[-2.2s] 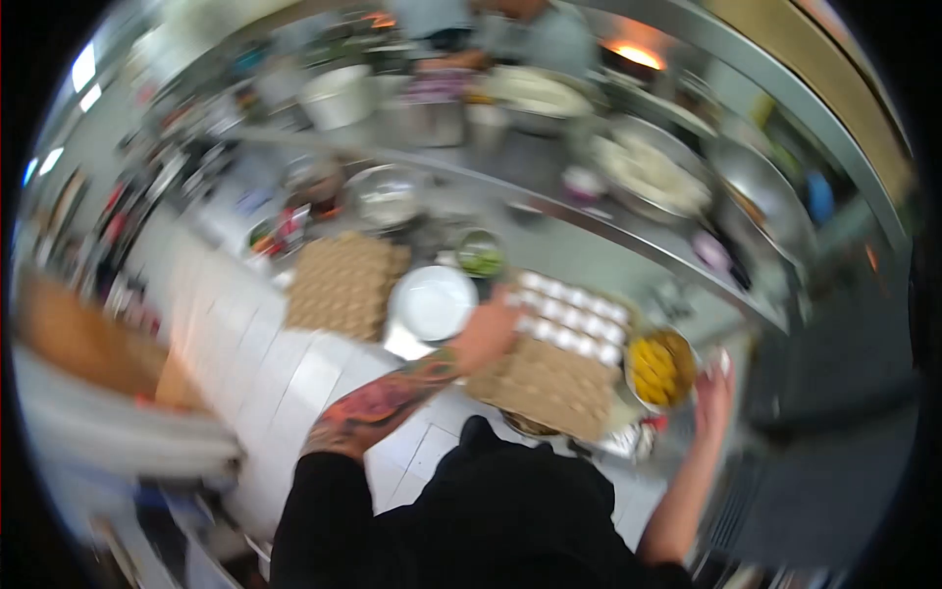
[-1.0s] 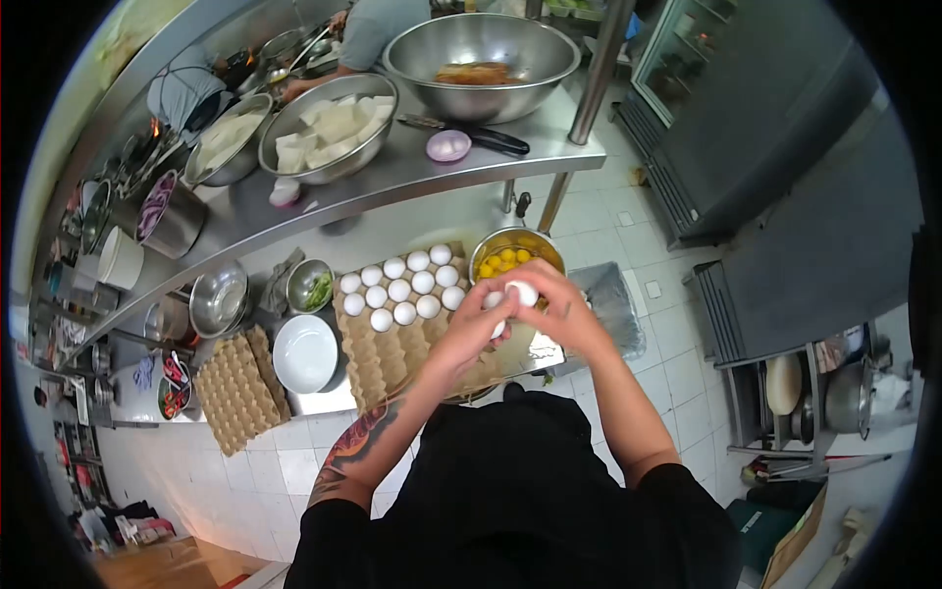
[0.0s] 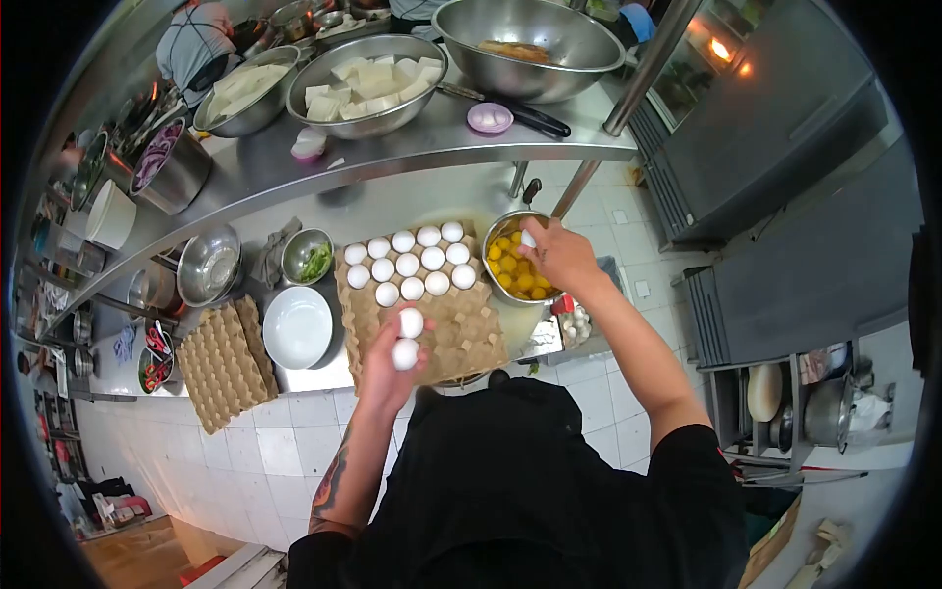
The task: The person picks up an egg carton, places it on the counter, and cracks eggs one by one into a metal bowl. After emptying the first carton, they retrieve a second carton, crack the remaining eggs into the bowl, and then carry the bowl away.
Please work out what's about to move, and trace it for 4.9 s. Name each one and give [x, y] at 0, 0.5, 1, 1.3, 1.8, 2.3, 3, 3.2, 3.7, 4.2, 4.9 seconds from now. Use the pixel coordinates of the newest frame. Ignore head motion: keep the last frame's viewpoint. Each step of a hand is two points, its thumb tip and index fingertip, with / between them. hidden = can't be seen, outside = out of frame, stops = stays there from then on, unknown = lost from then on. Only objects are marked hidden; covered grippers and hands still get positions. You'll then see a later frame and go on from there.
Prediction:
white egg: [411, 321] [524, 289] [591, 203] [558, 223] [586, 220] hidden hidden hidden hidden hidden hidden
white egg: [405, 353] [504, 317] [423, 343] [379, 351] [462, 313] [566, 248] [557, 223] [544, 228] [585, 229] hidden hidden
white egg: [437, 283] [437, 283] [437, 283] [437, 283] [437, 283] [437, 283] [437, 283] [433, 279] [357, 306] hidden hidden
white egg: [464, 275] [464, 275] [464, 275] [464, 275] [464, 275] [464, 275] [464, 275] [464, 275] [464, 275] [461, 280] [601, 205]
left hand: [396, 315]/[413, 302] [514, 281]/[513, 265] [424, 304]/[432, 290] [373, 313]/[388, 303] [446, 299]/[467, 289] [513, 281]/[501, 259] [440, 295]/[443, 267] [436, 292]/[428, 264] [339, 299]/[364, 285] [395, 303]/[390, 282] [414, 301]/[413, 275]
right hand: [524, 241]/[534, 222] [549, 295]/[552, 242] [591, 194]/[584, 190] [552, 222]/[557, 211] [572, 226]/[583, 209] [575, 253]/[568, 233] [548, 223]/[554, 210] [536, 233]/[542, 217] [571, 233]/[582, 215] [472, 285]/[462, 266] [606, 196]/[601, 193]

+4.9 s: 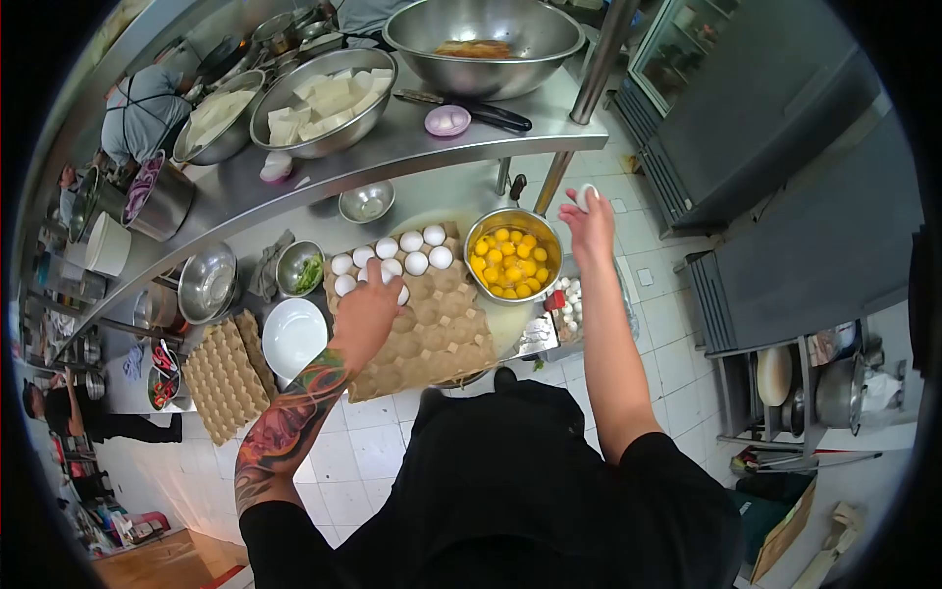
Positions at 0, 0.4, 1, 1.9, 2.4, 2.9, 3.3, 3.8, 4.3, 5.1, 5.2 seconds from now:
white egg: hidden [360, 302] [415, 311] [365, 317] [382, 320] [399, 323] [413, 325] [417, 327] [487, 287] [427, 317] [426, 319]
white egg: [586, 196] [549, 215] [563, 216] [502, 240] hidden hidden hidden hidden hidden hidden hidden
white egg: [365, 286] [358, 276] [413, 278] [373, 294] [458, 260] [488, 253] [428, 296] [430, 297] [501, 261] [560, 209] [543, 214]
white egg: [400, 294] [385, 292] [433, 270] [392, 289] [488, 258] [582, 200] [569, 208] [511, 226] [600, 256] hidden hidden
left hand: [398, 307]/[395, 282] [391, 304]/[377, 277] [421, 270]/[422, 260] [382, 288]/[384, 276] [484, 254]/[479, 248] [516, 244]/[512, 246] [429, 285]/[439, 283] [422, 286]/[433, 276] [501, 252]/[500, 239] [430, 274]/[447, 272] [427, 275]/[445, 272]
right hand: [587, 187]/[584, 184] [543, 211]/[545, 201] [545, 224]/[552, 206] [503, 248]/[505, 238] [607, 256]/[605, 238] [570, 205]/[566, 193] [564, 202]/[561, 193] [504, 236]/[510, 214] [588, 242]/[595, 211] [556, 203]/[553, 195] [534, 212]/[537, 200]

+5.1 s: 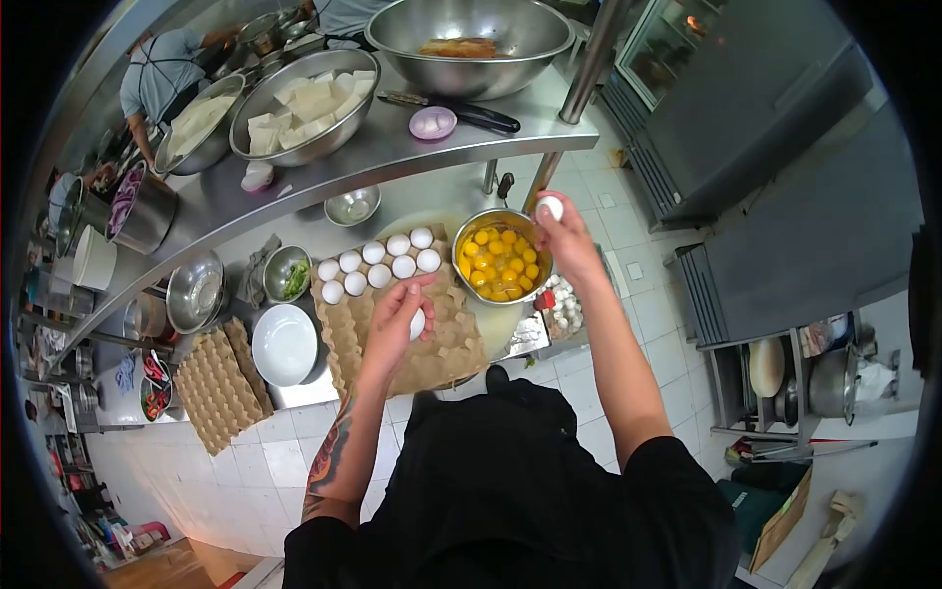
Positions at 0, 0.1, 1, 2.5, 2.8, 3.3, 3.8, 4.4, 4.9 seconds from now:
white egg: [417, 322] [415, 325] [438, 291] [552, 197] [545, 214] [537, 216] hidden hidden hidden
white egg: [403, 267] [403, 267] [403, 267] [409, 268] [383, 259] [359, 289] hidden hidden hidden
white egg: [428, 261] [428, 261] [428, 261] [428, 261] [428, 261] [428, 261] [426, 261] [567, 212] [541, 210]
left hand: [418, 280]/[435, 276] [415, 281]/[433, 277] [424, 269]/[445, 262] [408, 280]/[414, 253] [394, 267]/[382, 242] [337, 285]/[350, 266] [378, 285]/[383, 261] [364, 243]/[366, 230] [371, 264]/[370, 237]
right hand: [545, 204]/[542, 195] [523, 213]/[526, 201] [591, 246]/[596, 228] [565, 184]/[559, 181] [538, 209]/[540, 197] [530, 225]/[535, 204] [441, 270]/[427, 246] [572, 208]/[568, 193] [535, 205]/[534, 195]

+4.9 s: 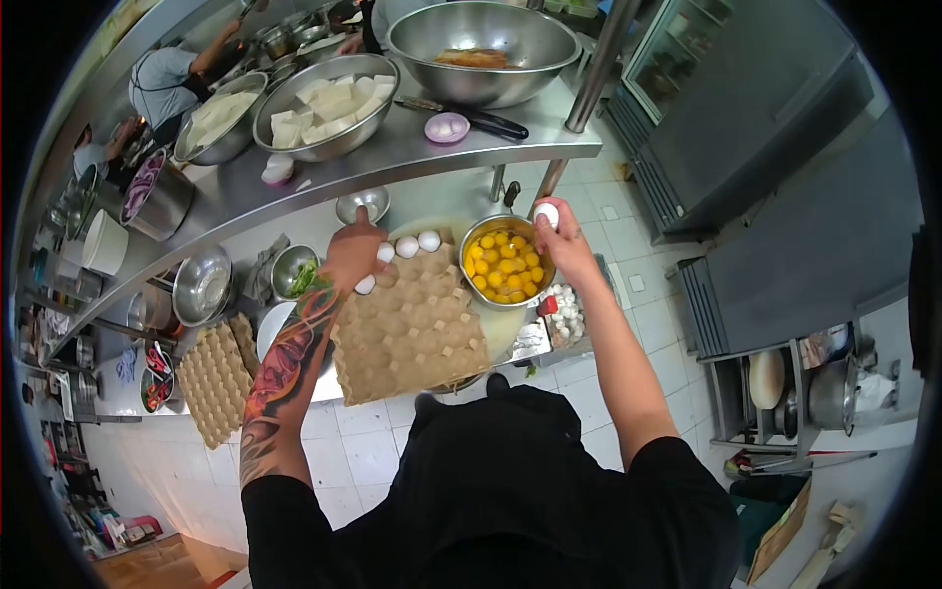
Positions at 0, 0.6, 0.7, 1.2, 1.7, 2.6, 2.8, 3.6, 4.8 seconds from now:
white egg: hidden [422, 280] [449, 274] [434, 296] [419, 319] hidden hidden hidden [396, 317]
white egg: [546, 216] [584, 233] [570, 258] hidden hidden hidden hidden hidden hidden
white egg: hidden [430, 269] [458, 267] [483, 279] [435, 293] [584, 201] [572, 202] [597, 231] hidden
white egg: [384, 252] [454, 265] [482, 264] [554, 203] [518, 225] hidden hidden hidden hidden
white egg: [406, 246] [406, 246] [406, 246] [406, 246] [406, 246] [410, 246] [411, 247] hidden [406, 290]
white egg: [428, 240] [428, 240] [428, 240] [428, 240] [428, 240] [428, 240] [428, 240] [423, 233] [515, 226]
left hand: [380, 264]/[380, 238] [452, 267]/[444, 255] [484, 266]/[473, 253] [493, 268]/[493, 271] [430, 280]/[440, 277] [440, 246]/[429, 216] [412, 257]/[412, 230] [432, 243]/[414, 229] [396, 280]/[408, 267]
right hand: [541, 211]/[540, 201] [577, 238]/[583, 213] [577, 252]/[583, 219] [570, 196]/[564, 188] [512, 228]/[518, 209] [571, 195]/[566, 187] [569, 189]/[564, 186] [569, 233]/[583, 215] [511, 230]/[519, 212]

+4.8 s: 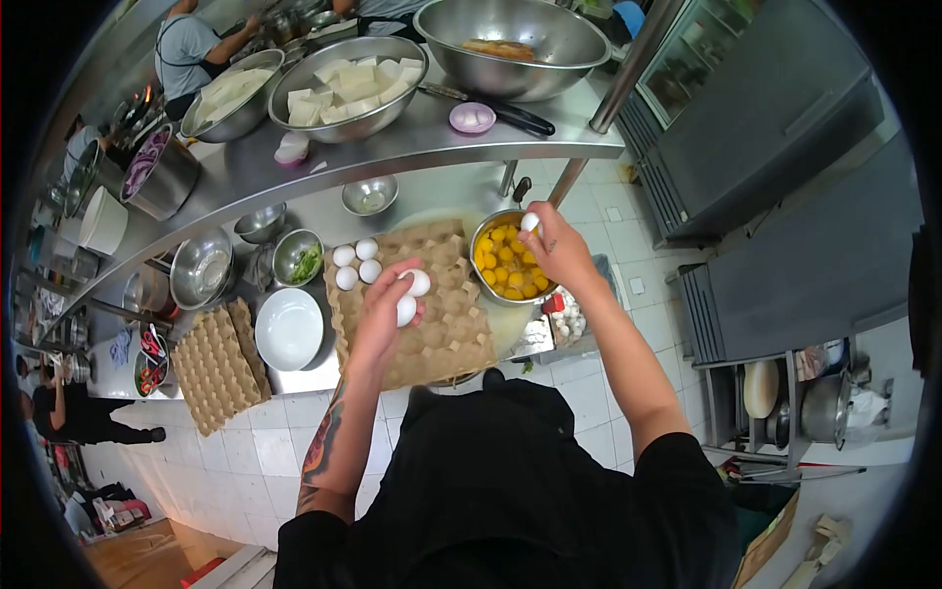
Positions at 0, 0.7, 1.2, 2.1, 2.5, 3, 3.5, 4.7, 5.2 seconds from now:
white egg: [405, 309] [420, 313] [431, 315] [539, 285] [570, 200] [526, 236] hidden hidden hidden
white egg: [417, 281] [554, 255] [573, 217] hidden hidden hidden hidden hidden hidden
white egg: [346, 277] [346, 277] [346, 277] [346, 277] [349, 277] [324, 270] [328, 272] [339, 261] [372, 284]
white egg: [369, 271] [369, 271] [369, 271] [369, 271] [369, 271] [369, 271] [369, 271] [563, 218] [558, 225]
white egg: [343, 256] [343, 256] [343, 256] [343, 256] [343, 256] [343, 256] [343, 256] [343, 251] [376, 270]
white egg: [367, 249] [367, 249] [367, 249] [367, 249] [367, 249] [367, 249] [367, 249] [363, 249] [399, 267]
left hand: [407, 271]/[419, 259] [528, 258]/[521, 255] [428, 274]/[445, 271] [527, 277]/[522, 253] [352, 290]/[353, 259] [331, 276]/[327, 253] [343, 261]/[342, 235] [369, 261]/[356, 237] [410, 280]/[395, 256]
right hand: [526, 226]/[535, 209] [545, 270]/[543, 230] [569, 210]/[566, 199] [542, 285]/[544, 239] [590, 189]/[584, 183] [523, 237]/[531, 218] [533, 245]/[546, 219] [553, 215]/[555, 203] [544, 227]/[550, 212]

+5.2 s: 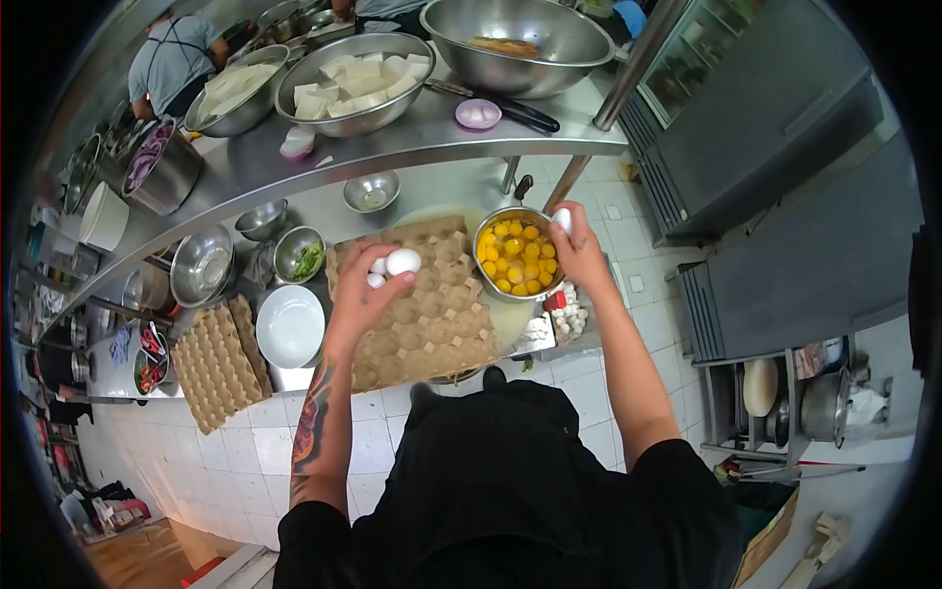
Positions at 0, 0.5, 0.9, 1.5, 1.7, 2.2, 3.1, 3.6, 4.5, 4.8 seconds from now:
white egg: [375, 280] [368, 282] [369, 285] [415, 287] [431, 289] [471, 293] [419, 313] [502, 294] [423, 303] [489, 292]
white egg: [561, 221] [600, 194] [548, 215] [542, 220] [609, 252] hidden hidden hidden hidden hidden
white egg: [380, 265] [371, 266] [372, 270] [420, 272] [445, 266] [481, 274] [429, 287] [575, 230] [527, 225] [610, 237]
white egg: [403, 262] [395, 260] [395, 265] [443, 271] [468, 262] [610, 212] [592, 207] hidden hidden hidden
left hand: [414, 275]/[399, 251] [401, 271]/[387, 252] [398, 275]/[386, 255] [449, 280]/[436, 258] [471, 263]/[464, 256] [488, 251]/[494, 265] [423, 274]/[437, 267] [521, 260]/[513, 254] [406, 283]/[425, 274] [481, 282]/[491, 265]
right hand: [547, 223]/[553, 208] [599, 185]/[592, 183] [539, 215]/[544, 202] [541, 228]/[549, 207] [606, 242]/[621, 221] [603, 200]/[596, 195] [576, 212]/[586, 192] [569, 234]/[568, 213] [526, 228]/[536, 208] [602, 239]/[613, 218]

